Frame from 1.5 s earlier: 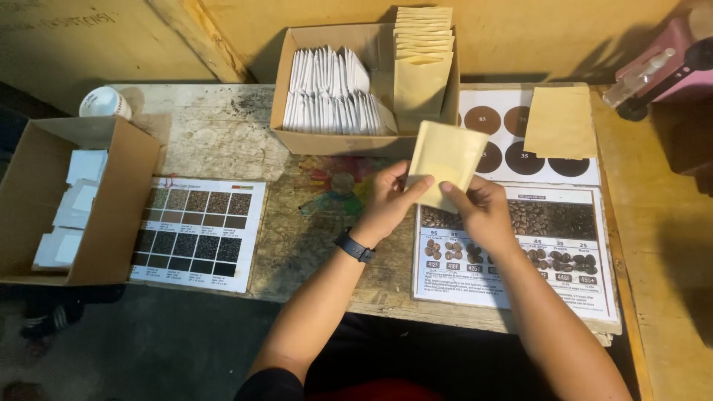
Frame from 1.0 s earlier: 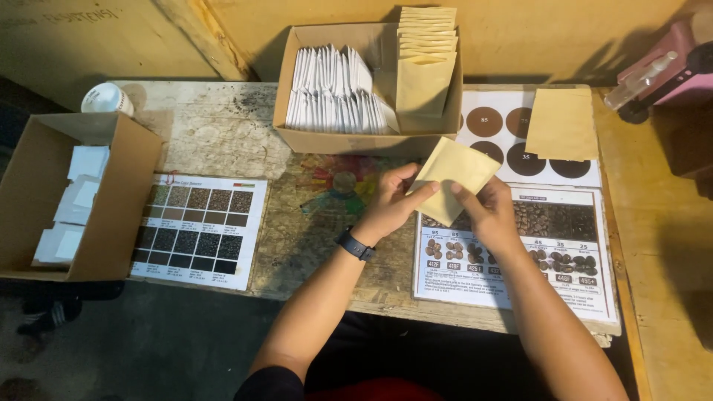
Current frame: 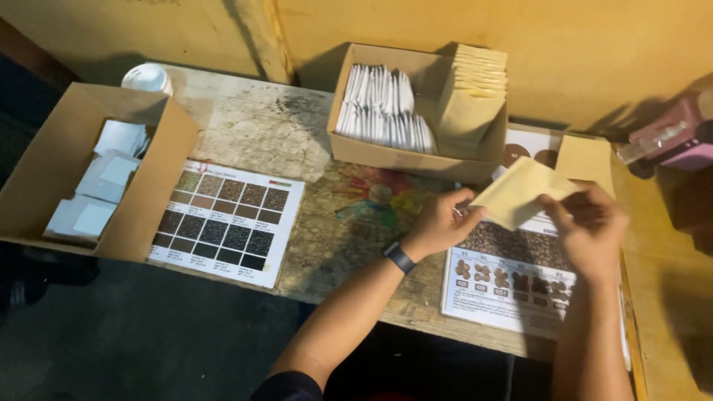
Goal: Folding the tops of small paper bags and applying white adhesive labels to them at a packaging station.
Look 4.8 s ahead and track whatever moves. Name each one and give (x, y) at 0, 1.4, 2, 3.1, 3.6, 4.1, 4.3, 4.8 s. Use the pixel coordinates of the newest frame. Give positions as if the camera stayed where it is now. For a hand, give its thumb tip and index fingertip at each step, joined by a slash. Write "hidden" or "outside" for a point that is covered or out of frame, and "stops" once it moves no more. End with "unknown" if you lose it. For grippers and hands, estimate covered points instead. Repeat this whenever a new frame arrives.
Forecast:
kraft paper pouch: (521, 194) (491, 201) (503, 192) (509, 170) (488, 195) stops
left hand: (485, 212)/(485, 211) (484, 189)/(475, 202) (484, 196)/(478, 195) (480, 196)/(473, 204) (476, 193)/(473, 189) (480, 185)/(475, 192) (477, 188)/(473, 193) (474, 182)/(469, 187)
right hand: (544, 198)/(559, 204) (503, 194)/(490, 211) (514, 189)/(504, 192) (492, 192)/(489, 218) (491, 200)/(489, 220) (495, 190)/(493, 189) (502, 189)/(497, 188) (500, 186)/(494, 186)

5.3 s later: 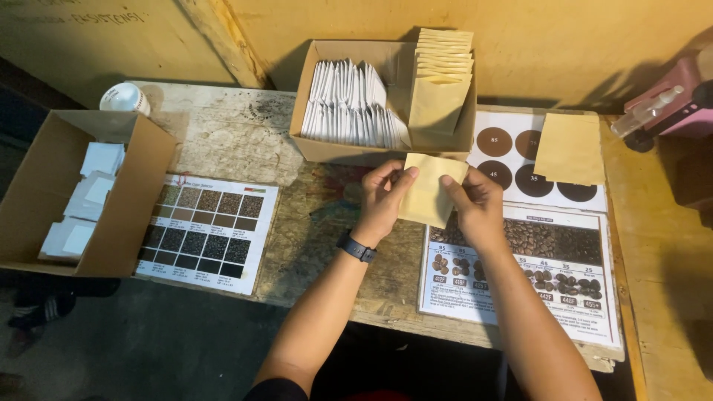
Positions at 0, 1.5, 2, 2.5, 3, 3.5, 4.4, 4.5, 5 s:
kraft paper pouch: (431, 189) (444, 180) (453, 183) (449, 184) (446, 183) (432, 172) (450, 161) (447, 160) (429, 191)
left hand: (414, 168)/(414, 171) outside (380, 323)/(385, 317) (371, 293)/(380, 278) (426, 176)/(422, 184) (418, 177)/(413, 183) (429, 187)/(417, 196) (425, 188)/(415, 196) (425, 191)/(419, 193)
right hand: (439, 172)/(437, 177) (445, 167)/(444, 174) (450, 169)/(448, 173) (454, 177)/(452, 164) (449, 177)/(445, 176) (423, 183)/(426, 173) (447, 175)/(443, 179) (446, 174)/(441, 178) (440, 189)/(441, 182)

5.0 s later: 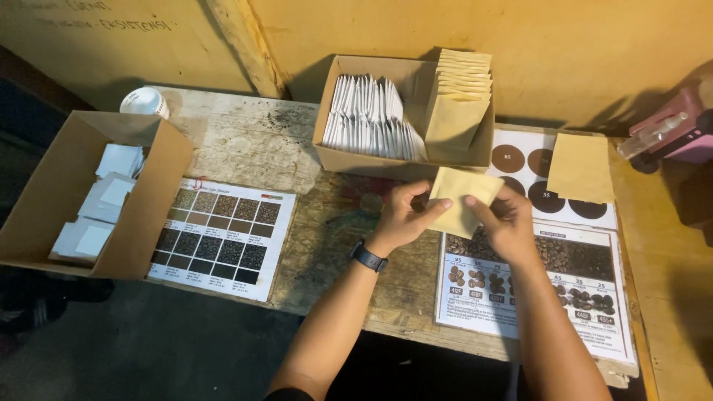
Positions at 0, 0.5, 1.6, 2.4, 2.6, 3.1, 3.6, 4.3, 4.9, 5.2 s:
kraft paper pouch: (462, 200) (503, 151) (449, 125) (459, 125) stops
small white paper bag: hidden hidden hidden (416, 142) (422, 142) (456, 155) (454, 210) (460, 214) stops
left hand: (453, 201)/(447, 204) (421, 179)/(422, 184) (419, 174)/(418, 177) (416, 173)/(414, 175) (417, 173)/(415, 175) (428, 178)/(429, 171) (447, 194)/(440, 193) (452, 197)/(452, 195) (457, 197)/(455, 199) (456, 198)/(448, 201)
right hand: (464, 200)/(465, 194) (517, 157)/(525, 162) (466, 127)/(481, 102) (421, 146)/(427, 150) (426, 142)/(430, 147) (487, 148)/(480, 150) (458, 211)/(456, 212) (456, 217)/(455, 214) (453, 214)/(448, 212) (460, 214)/(455, 216)

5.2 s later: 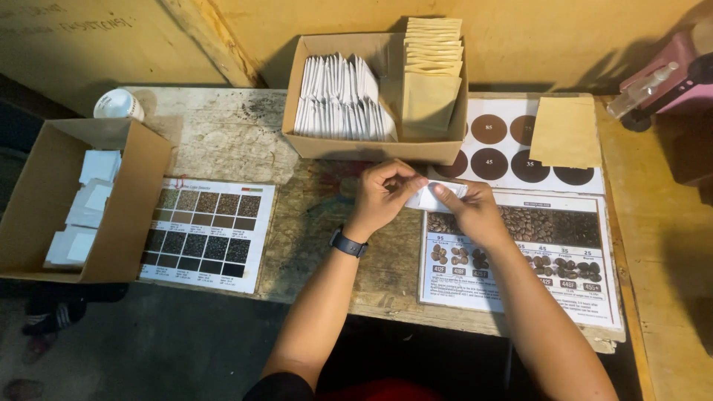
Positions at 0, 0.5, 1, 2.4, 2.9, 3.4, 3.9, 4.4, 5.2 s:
small white paper bag: (436, 196) (450, 186) (450, 182) (436, 190) (433, 184) (448, 169) (434, 173) (436, 170) (433, 192)
left hand: (425, 178)/(418, 181) (426, 182)/(421, 179) (428, 186)/(422, 178) (425, 180)/(421, 181) (421, 178)/(419, 176) (427, 182)/(420, 181) (425, 177)/(420, 177) (429, 181)/(425, 193) (424, 179)/(407, 207)
right hand: (435, 193)/(432, 195) (444, 182)/(439, 183) (451, 177)/(445, 176) (451, 181)/(441, 182) (439, 182)/(433, 178) (447, 176)/(445, 171) (434, 182)/(434, 189) (440, 187)/(436, 203) (439, 186)/(445, 213)

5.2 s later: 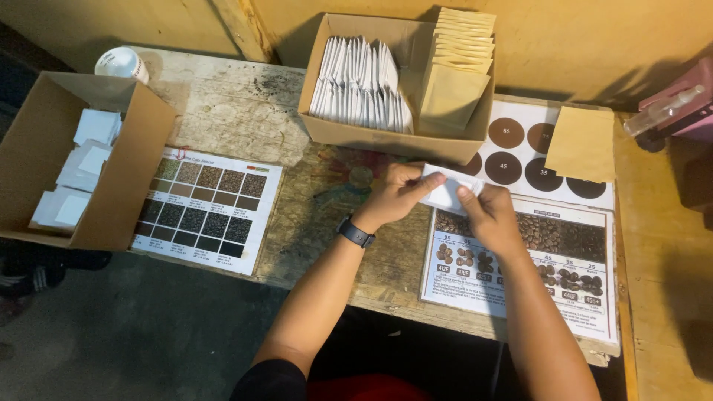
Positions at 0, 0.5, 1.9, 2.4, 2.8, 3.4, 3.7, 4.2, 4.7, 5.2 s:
small white paper bag: (450, 189) (450, 189) (454, 183) (452, 195) (451, 186) (455, 190) (469, 191) (485, 195) (473, 198) (472, 196)
left hand: (444, 175)/(422, 202) (449, 175)/(431, 199) (441, 173)/(431, 197) (443, 173)/(420, 205) (447, 170)/(434, 194) (451, 189)/(442, 201) (459, 206)/(453, 208) (458, 199)/(452, 199) (475, 199)/(454, 209) (464, 198)/(444, 208)
right hand: (457, 184)/(459, 212) (476, 178)/(463, 212) (462, 187)/(453, 194) (484, 172)/(467, 195) (455, 173)/(446, 194) (456, 178)/(452, 198) (465, 174)/(471, 195) (480, 175)/(484, 191) (465, 179)/(470, 191) (465, 178)/(471, 189)

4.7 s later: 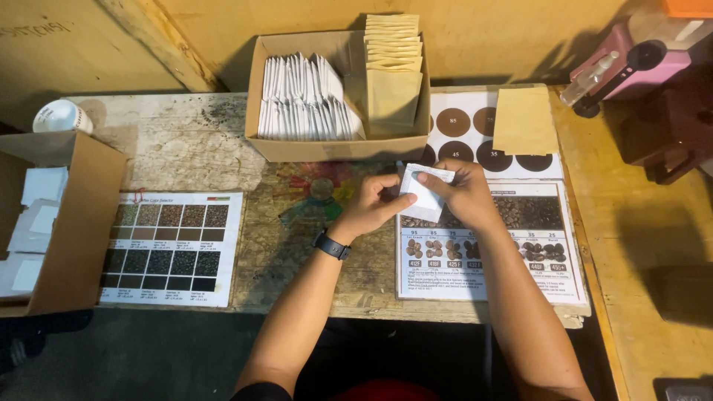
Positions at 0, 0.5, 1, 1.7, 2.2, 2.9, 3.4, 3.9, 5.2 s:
small white paper bag: (424, 192) (425, 190) (425, 190) (422, 192) (411, 185) (406, 205) (402, 202) (410, 183) (403, 194)
left hand: (424, 193)/(406, 206) (417, 193)/(400, 206) (419, 192)/(400, 206) (418, 191)/(404, 201) (398, 172)/(396, 173) (395, 169)/(396, 168) (392, 171)/(392, 168) (398, 174)/(395, 167) (398, 180)/(398, 174)
right hand: (416, 174)/(423, 185) (416, 174)/(424, 183) (416, 174)/(424, 184) (416, 179)/(423, 186) (405, 181)/(403, 187) (402, 203)/(401, 209) (397, 204)/(400, 212) (406, 182)/(409, 189) (401, 188)/(400, 194)

